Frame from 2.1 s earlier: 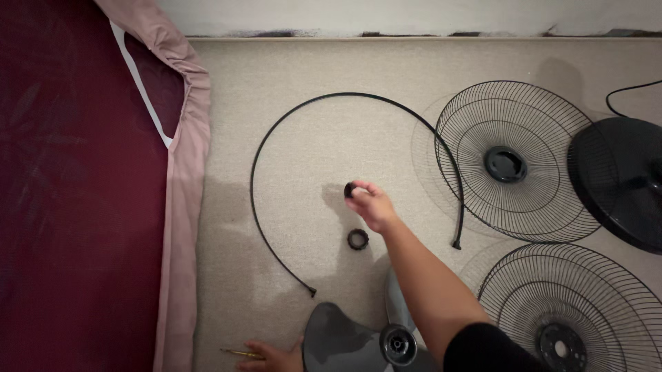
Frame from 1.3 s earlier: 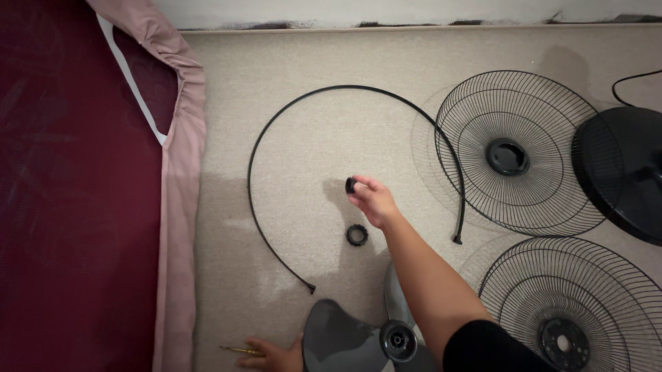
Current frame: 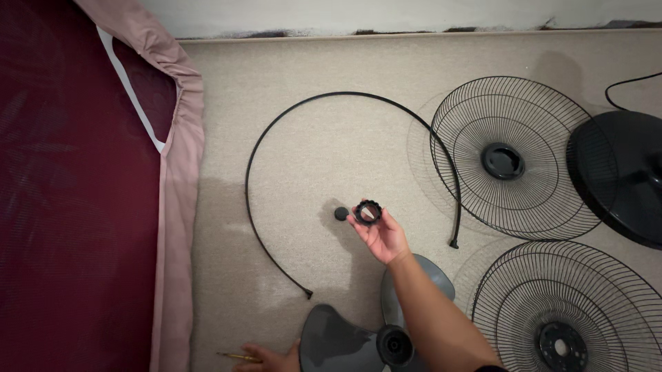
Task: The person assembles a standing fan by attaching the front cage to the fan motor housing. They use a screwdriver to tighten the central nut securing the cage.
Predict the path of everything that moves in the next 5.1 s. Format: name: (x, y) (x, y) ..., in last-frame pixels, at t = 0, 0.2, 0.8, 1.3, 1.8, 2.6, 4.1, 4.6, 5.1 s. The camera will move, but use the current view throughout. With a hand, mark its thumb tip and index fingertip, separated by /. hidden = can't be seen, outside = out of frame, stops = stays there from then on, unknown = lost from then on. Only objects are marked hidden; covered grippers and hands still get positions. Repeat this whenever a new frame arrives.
black plastic ring nut: (367, 212) (367, 212) (357, 215) (346, 239) (346, 245) stops
tiny metal nut: hidden hidden hidden hidden hidden (372, 191) (360, 224) stops
small thin metal screw: hidden hidden hidden (375, 209) hidden hidden (375, 216) (378, 196) (376, 201)
right hand: (383, 208)/(363, 204) (366, 215)/(362, 206) (364, 217)/(364, 206) (348, 239)/(346, 227) (376, 211)/(373, 209) (377, 196)/(374, 187) (378, 219)/(382, 219) (378, 198)/(379, 205) (376, 203)/(379, 212)

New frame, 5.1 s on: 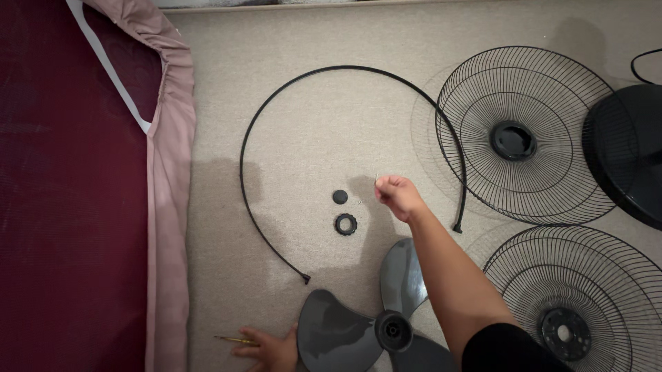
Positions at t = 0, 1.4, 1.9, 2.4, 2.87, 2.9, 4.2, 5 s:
small thin metal screw: (376, 179) (373, 200) stops
thin black open rim hoop: (346, 67) (314, 60) (315, 66) (308, 68) stops
wire fan grille with solid hub: (512, 141) (512, 141) (512, 141) (512, 141) (516, 119) (519, 114) (488, 136) (488, 136)
left hand: (294, 327)/(237, 334) (297, 324)/(241, 332) (297, 324)/(240, 332) (293, 321)/(235, 329) (291, 321)/(232, 330) (292, 321)/(233, 330) (278, 317)/(242, 312) outside
right hand: (377, 181)/(380, 190) (405, 209)/(411, 209) (394, 222)/(398, 226) (512, 205)/(497, 212) (529, 198)/(522, 196) (530, 197)/(524, 195) (433, 356)/(438, 318) (455, 349)/(444, 340)

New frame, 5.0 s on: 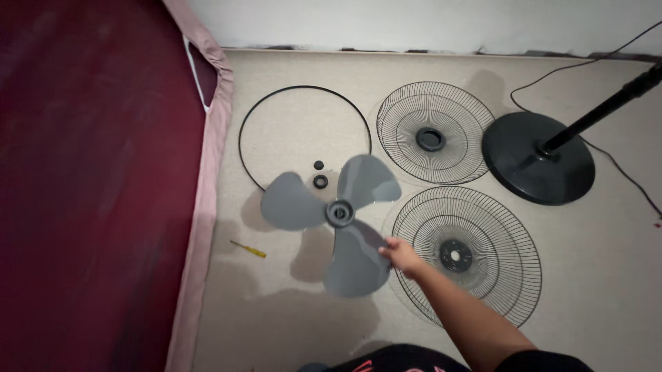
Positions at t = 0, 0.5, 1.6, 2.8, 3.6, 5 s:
gray three-blade fan propeller: (339, 213) (350, 213) (334, 236) (328, 249) (321, 260) (321, 260)
yellow screwdriver: (249, 249) (249, 249) (249, 249) (249, 249) (244, 255) (325, 175)
left hand: (278, 354)/(266, 333) (279, 367)/(267, 346) outside/(280, 360) (281, 240)/(274, 227) (255, 249)/(245, 252) (325, 170)/(322, 161)
right hand: (381, 249)/(375, 246) (391, 248)/(384, 245) (378, 264)/(374, 261) (364, 235)/(367, 224) (361, 181)/(378, 159) (358, 160)/(357, 150)

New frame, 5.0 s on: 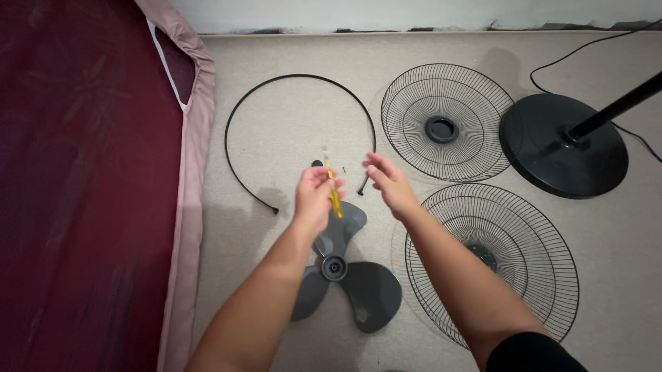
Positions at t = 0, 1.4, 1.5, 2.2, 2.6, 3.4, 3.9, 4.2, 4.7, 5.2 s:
yellow screwdriver: (333, 190) (365, 282) (368, 280) (406, 261) (415, 266) (376, 256) (383, 252) (402, 251) (422, 246) (369, 227)
wire fan grille with perforated hub: (479, 260) (479, 260) (479, 260) (479, 260) (479, 260) (479, 260) (460, 270) (451, 269) (446, 243) (505, 205)
left hand: (332, 182)/(328, 171) (375, 276)/(382, 281) (376, 277)/(383, 279) (417, 264)/(422, 266) (429, 270)/(433, 272) (385, 259)/(389, 254) (395, 255)/(399, 252) (417, 254)/(421, 251) (439, 251)/(443, 248) (383, 235)/(389, 230)
right hand: (371, 168)/(368, 155) (387, 255)/(381, 263) (390, 257)/(385, 266) (419, 249)/(420, 255) (428, 252)/(434, 259) (465, 269)/(472, 261) (525, 336)/(541, 343) (516, 339)/(519, 343) (521, 298)/(515, 298) (642, 250)/(640, 252)

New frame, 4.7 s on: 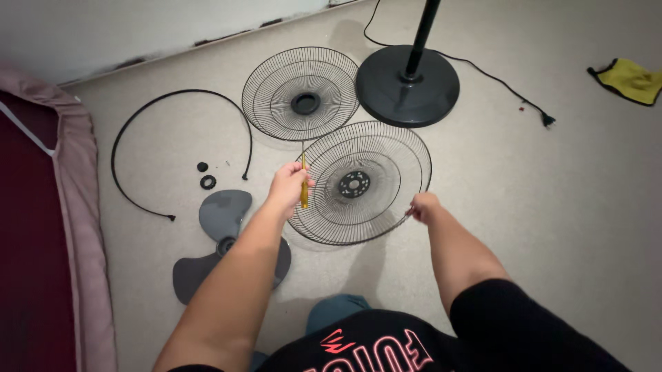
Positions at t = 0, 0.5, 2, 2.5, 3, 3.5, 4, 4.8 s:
yellow screwdriver: (304, 178) (243, 174) (252, 29) outside outside (311, 0) (310, 28) (318, 35)
wire fan grille with perforated hub: (354, 184) (375, 138) outside outside outside outside outside outside
left hand: (305, 171)/(309, 168) (242, 167)/(247, 161) (262, 15)/(263, 12) outside outside outside (314, 10)/(311, 0) (315, 15)/(312, 9)
right hand: (412, 200)/(408, 202) (458, 122)/(459, 125) outside outside outside outside outside outside

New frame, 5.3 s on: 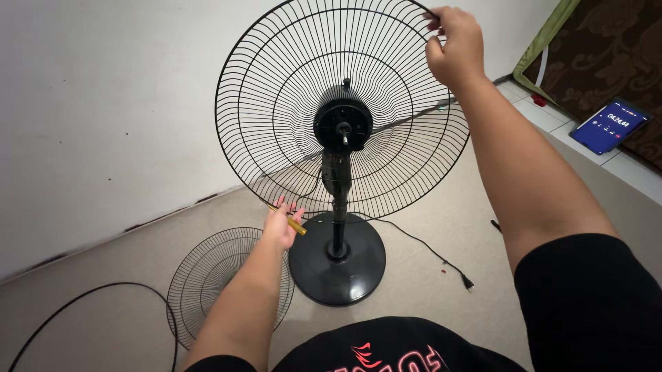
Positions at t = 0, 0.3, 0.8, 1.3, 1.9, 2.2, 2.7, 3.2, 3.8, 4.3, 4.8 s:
yellow screwdriver: (289, 219) (289, 220) (285, 223) (279, 217) (281, 217) (280, 217) (280, 217) (264, 207) (276, 212) (230, 206) (342, 143)
left hand: (283, 205)/(282, 197) (283, 205)/(283, 196) (283, 205)/(283, 198) (279, 200)/(280, 193) (281, 201)/(281, 194) (282, 201)/(282, 194) (283, 204)/(283, 197) (271, 190)/(266, 185) (285, 196)/(282, 190) (247, 189)/(235, 187) (343, 153)/(348, 132)
right hand: (435, 38)/(429, 15) (413, 68)/(435, 27) (348, 147)/(344, 122) (350, 139)/(348, 120) (351, 140)/(350, 121) (352, 139)/(354, 119) (355, 140)/(356, 120) (361, 149)/(376, 116) (360, 143)/(359, 108) (364, 146)/(361, 116) (369, 155)/(353, 125)

